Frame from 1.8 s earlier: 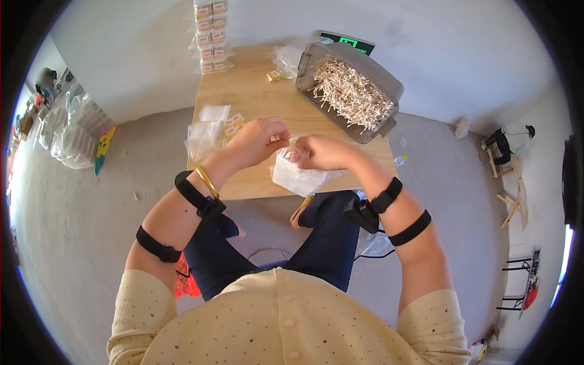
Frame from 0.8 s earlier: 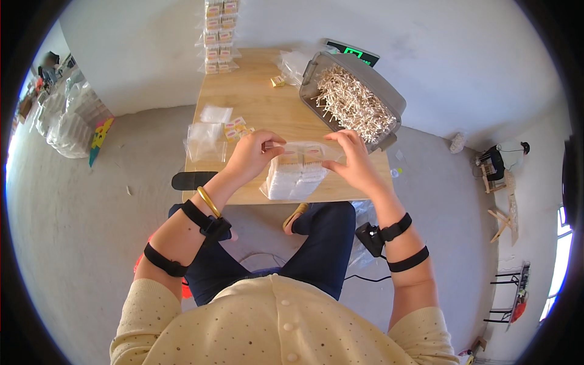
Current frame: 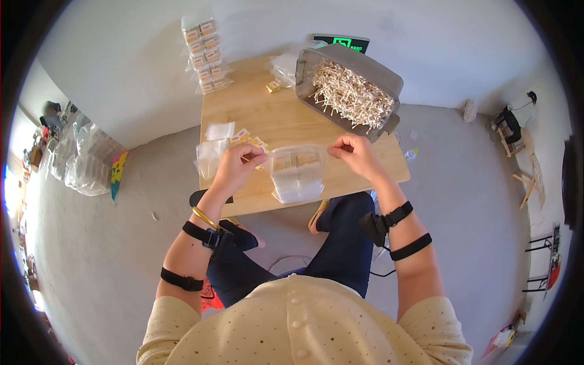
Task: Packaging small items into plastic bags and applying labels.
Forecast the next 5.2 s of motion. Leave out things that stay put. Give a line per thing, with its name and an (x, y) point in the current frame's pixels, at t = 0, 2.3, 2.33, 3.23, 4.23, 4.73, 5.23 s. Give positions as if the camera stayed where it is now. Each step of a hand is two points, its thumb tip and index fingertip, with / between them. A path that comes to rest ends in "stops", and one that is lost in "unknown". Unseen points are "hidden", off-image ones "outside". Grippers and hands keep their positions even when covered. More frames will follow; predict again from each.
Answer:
large clear zip bag filled with cotton swab packets: (297, 175) (303, 168) (303, 168) (298, 167) (304, 175) (311, 176) (310, 174)
left hand: (266, 158)/(264, 158) (299, 156)/(288, 148) (298, 157)/(286, 149) (248, 151)/(249, 156) (278, 189)/(278, 188) stops
right hand: (331, 151)/(332, 151) (302, 148)/(308, 140) (300, 146)/(306, 138) (334, 172)/(324, 160) (334, 163)/(330, 153) (279, 178)/(283, 155) (283, 173)/(286, 154)

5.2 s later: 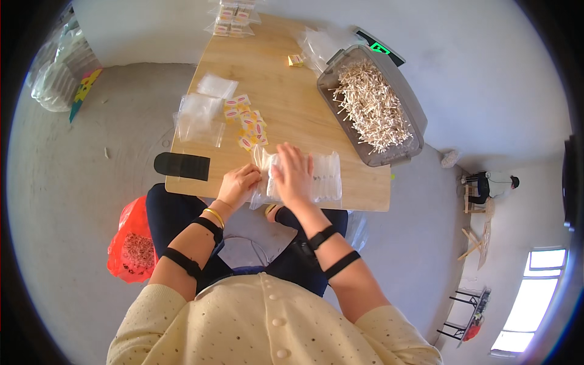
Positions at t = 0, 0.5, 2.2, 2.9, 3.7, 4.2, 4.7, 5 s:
large clear zip bag filled with cotton swab packets: (301, 177) (294, 179) (303, 177) (294, 176) (296, 169) (279, 173) (277, 172) (283, 177)
left hand: (257, 183)/(257, 180) (261, 180)/(260, 180) (259, 165)/(255, 171) (256, 159)/(253, 167) (323, 144)/(310, 139) (296, 154)/(288, 145) (293, 149)/(287, 144) (286, 155)/(281, 142)
right hand: (273, 166)/(283, 146) (317, 169)/(329, 150) (271, 169)/(278, 147) (337, 165)/(330, 168) (305, 188)/(293, 185) (299, 130)/(291, 130) (298, 130)/(291, 131) (316, 152)/(320, 148)

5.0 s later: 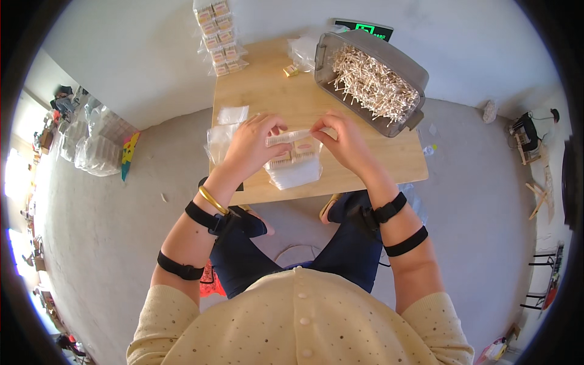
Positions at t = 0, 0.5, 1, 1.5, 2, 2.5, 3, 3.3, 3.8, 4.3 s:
left hand: (288, 144)/(281, 135) (268, 148)/(265, 141) (270, 147)/(266, 143) (274, 147)/(269, 143) (284, 142)/(280, 139) (285, 144)/(282, 139) (294, 142)/(290, 137) (286, 143)/(283, 138) (259, 149)/(257, 144) (257, 150)/(254, 145)
right hand: (315, 134)/(318, 130) (319, 132)/(320, 127) (316, 135)/(318, 129) (312, 135)/(314, 133) (308, 137)/(309, 134) (307, 137)/(308, 133) (305, 139)/(308, 134) (324, 132)/(326, 130) stops

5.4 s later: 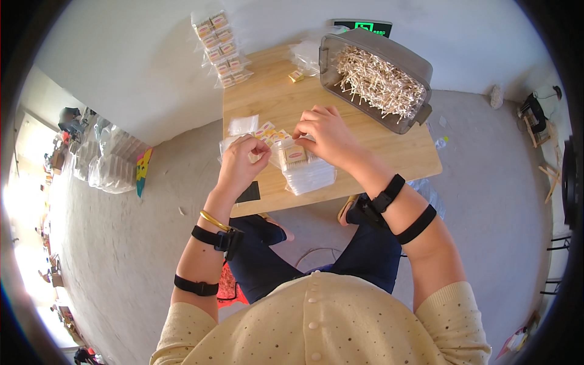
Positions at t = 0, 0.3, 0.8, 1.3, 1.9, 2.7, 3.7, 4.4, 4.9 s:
large clear zip bag filled with cotton swab packets: (307, 169) (306, 169) (305, 168) (306, 170) (308, 164) (309, 164) (308, 138) (330, 175) (304, 168)
left hand: (268, 154)/(264, 152) (268, 155)/(265, 152) (280, 151)/(276, 147) (288, 151)/(283, 151) (278, 155)/(271, 154) (281, 156)/(282, 163) (296, 157)/(294, 157) (328, 210)/(327, 205) (283, 160)/(289, 158)
right hand: (299, 143)/(299, 138) (298, 146)/(299, 143) (300, 146)/(303, 142) (301, 147)/(304, 143) (340, 139)/(343, 137) (335, 147)/(336, 152) (361, 118)/(359, 120) (375, 161)/(375, 162) (314, 134)/(313, 134)

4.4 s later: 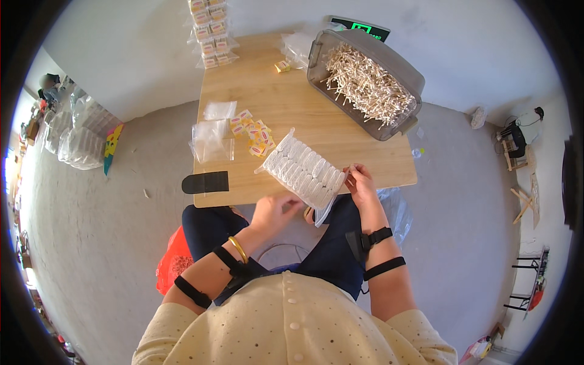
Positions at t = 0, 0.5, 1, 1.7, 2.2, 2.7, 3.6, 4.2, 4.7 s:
large clear zip bag filled with cotton swab packets: (304, 172) (280, 165) (318, 177) (302, 172) (301, 172) (302, 174) (296, 171) (302, 169) (287, 152)
left hand: (300, 210)/(299, 204) (258, 153)/(264, 150) (318, 179)/(328, 179) (294, 175)/(292, 156) (323, 196)/(315, 153) (305, 200)/(315, 150) (257, 166)/(256, 171) (264, 169)/(264, 175) (245, 177)/(263, 168)
right hand: (352, 164)/(351, 165) (298, 132)/(297, 131) (304, 131)/(305, 130) (348, 145)/(345, 140) (316, 165)/(324, 146) (314, 191)/(327, 150) (336, 172)/(335, 174) (343, 172)/(334, 174) (333, 136)/(321, 134)

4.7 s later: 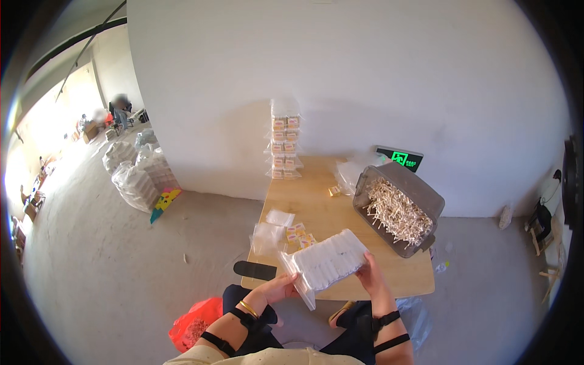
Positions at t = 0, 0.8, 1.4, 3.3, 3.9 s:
large clear zip bag filled with cotton swab packets: (328, 261) (309, 215) (310, 243) (287, 99) (281, 96)
left hand: (294, 272)/(308, 270) (289, 200)/(294, 206) (299, 242)/(299, 239) (276, 110)/(255, 114) (265, 99)/(253, 105)
right hand: (366, 252)/(357, 251) (338, 206)/(324, 205) (340, 232)/(338, 224) (353, 274)/(359, 263) (353, 275)/(359, 265)

